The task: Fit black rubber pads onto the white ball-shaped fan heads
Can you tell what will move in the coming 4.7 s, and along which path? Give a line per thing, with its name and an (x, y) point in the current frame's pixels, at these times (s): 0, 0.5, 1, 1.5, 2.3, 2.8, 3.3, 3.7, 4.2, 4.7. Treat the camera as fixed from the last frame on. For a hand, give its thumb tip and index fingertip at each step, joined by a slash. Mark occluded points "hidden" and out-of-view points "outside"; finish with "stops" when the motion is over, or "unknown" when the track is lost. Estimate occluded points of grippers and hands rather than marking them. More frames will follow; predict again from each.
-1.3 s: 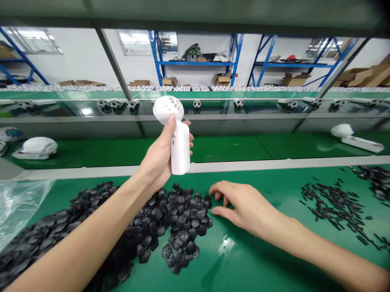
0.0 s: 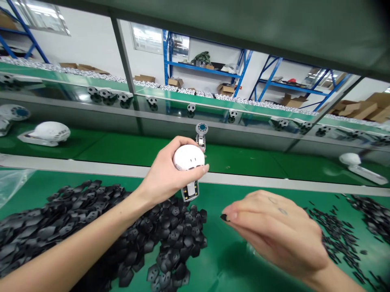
white ball-headed handheld fan: (190, 169) (193, 174) (191, 172) (196, 171) (199, 169) (192, 170) (192, 171) (192, 169) (192, 168) (192, 166)
black pentagonal rubber pad: (224, 217) (220, 164) (214, 169) (213, 170) (203, 172) (199, 172) (198, 172) (197, 171) (196, 171) (197, 168)
left hand: (212, 167)/(198, 152) (202, 152)/(197, 154) (198, 138)/(198, 146) (207, 147)/(201, 158) (216, 163)/(203, 151) (212, 171)/(199, 154) (207, 166)/(198, 154) (208, 164)/(199, 153) (209, 168)/(201, 154) (213, 170)/(198, 152)
right hand: (234, 214)/(227, 226) (217, 171)/(218, 170) (209, 176)/(213, 171) (206, 177)/(209, 176) (211, 172)/(208, 171) (213, 178)/(206, 172) (235, 156)/(229, 157) (215, 203)/(208, 209) (205, 217)/(206, 212) (204, 218)/(209, 213)

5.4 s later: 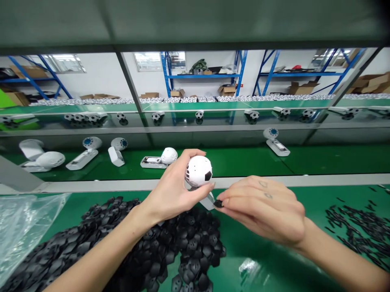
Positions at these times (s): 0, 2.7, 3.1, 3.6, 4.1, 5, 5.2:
white ball-headed handheld fan: (200, 177) (206, 213) (217, 217) (217, 222) (219, 216) (217, 220) (212, 220)
black pentagonal rubber pad: (208, 175) hidden hidden hidden hidden (224, 182) (221, 179)
black pentagonal rubber pad: (218, 203) hidden (224, 202) (224, 210) (224, 207) (223, 202) (216, 202)
left hand: (211, 181)/(205, 159) (220, 174)/(215, 185) (222, 169)/(221, 182) (226, 175)/(223, 187) (224, 171)/(218, 175) (228, 168)/(227, 186) (226, 164)/(224, 184)

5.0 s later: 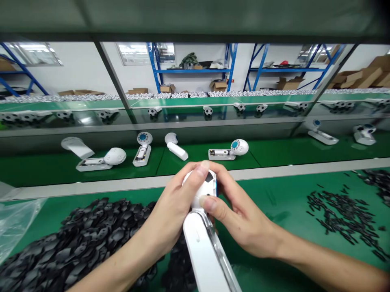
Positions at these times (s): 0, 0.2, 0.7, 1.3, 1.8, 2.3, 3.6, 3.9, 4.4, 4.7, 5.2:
white ball-headed handheld fan: (201, 215) (197, 215) (173, 162) (180, 166) (180, 167) (179, 166) (186, 204) (187, 203) (187, 217) (191, 233) (190, 220)
black pentagonal rubber pad: hidden hidden hidden (210, 211) (212, 205) hidden (204, 201) (201, 208) (202, 230) (202, 225) (202, 218)
left hand: (212, 162)/(213, 180) (210, 158)/(211, 179) (188, 147)/(177, 139) (196, 158)/(187, 146) (196, 161)/(187, 147) (195, 160)/(185, 148) (188, 196)/(200, 196) (190, 203)/(203, 198) (201, 223)/(208, 221) (208, 240)/(215, 234) (226, 188)/(215, 179)
right hand: (197, 200)/(192, 172) (200, 188)/(193, 169) (212, 218)/(209, 216) (214, 210)/(212, 213) (219, 203)/(215, 203) (216, 205)/(213, 208) (194, 224)/(210, 206) (193, 238)/(208, 217) (196, 277)/(212, 216) outside/(209, 227) (191, 227)/(214, 214)

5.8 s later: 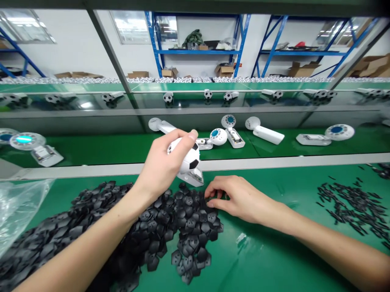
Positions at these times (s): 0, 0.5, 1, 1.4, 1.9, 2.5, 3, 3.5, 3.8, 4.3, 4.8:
white ball-headed handheld fan: (188, 160) (184, 160) (184, 162) (184, 160) (183, 160) (185, 166) (198, 156) (214, 144) (212, 144) (207, 147) (207, 144)
black pentagonal rubber pad: (194, 164) (191, 163) (191, 165) (189, 163) (187, 163) (185, 175) hidden hidden hidden hidden hidden
black pentagonal rubber pad: (208, 200) (210, 185) (208, 189) (207, 191) (214, 179) (223, 167) (227, 160) (233, 170) (229, 173) (219, 174) (213, 171)
left hand: (198, 132)/(192, 151) (193, 132)/(188, 153) (193, 132)/(191, 154) (192, 131)/(188, 151) (191, 132)/(174, 161) (206, 149)/(189, 166) (218, 177)/(207, 156) (235, 180)/(219, 157) (222, 180)/(220, 157) (227, 173)/(215, 158) (225, 167)/(219, 158)
right hand: (208, 204)/(206, 201) (208, 188)/(207, 184) (207, 197)/(203, 189) (205, 199)/(199, 193) (216, 180)/(212, 187) (227, 180)/(218, 180) (224, 161)/(218, 160) (225, 179)/(231, 167) (228, 176)/(227, 170) (221, 182)/(230, 168) (238, 170)/(226, 165)

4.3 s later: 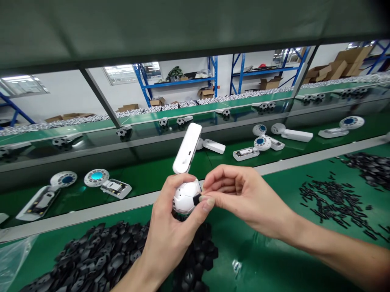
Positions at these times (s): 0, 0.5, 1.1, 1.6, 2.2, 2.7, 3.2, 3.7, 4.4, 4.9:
white ball-headed handheld fan: (186, 174) (184, 173) (181, 172) (183, 173) (178, 172) (175, 167) (172, 163) (171, 164) (180, 168) (195, 174)
black pentagonal rubber pad: (197, 199) (191, 197) (188, 196) (189, 200) (183, 197) (179, 194) hidden hidden hidden hidden
left hand: (206, 195)/(195, 183) (201, 191)/(195, 184) (200, 191)/(191, 181) (200, 193)/(191, 184) (191, 192)/(186, 185) (193, 186)/(182, 178) (167, 167)/(163, 150) (171, 170)/(170, 156) (205, 198)/(194, 177) (208, 194)/(200, 179)
right hand: (195, 207)/(203, 192) (207, 194)/(196, 191) (208, 193)/(201, 202) (205, 196)/(203, 204) (208, 188)/(205, 197) (209, 205)/(202, 208) (203, 236)/(198, 230) (202, 231)/(208, 236) (200, 196)/(206, 195) (190, 208)/(207, 205)

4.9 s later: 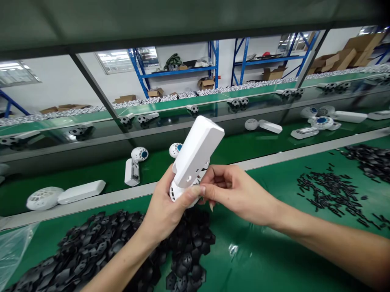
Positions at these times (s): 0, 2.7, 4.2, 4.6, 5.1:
white ball-headed handheld fan: (192, 165) hidden (155, 153) stops
white ball-headed handheld fan: (64, 195) (64, 195) (151, 177) (153, 169) (174, 174)
right hand: (186, 198)/(203, 194) (179, 258)/(190, 232) (211, 201)/(209, 206) (206, 210)/(201, 212) (203, 210)/(204, 214)

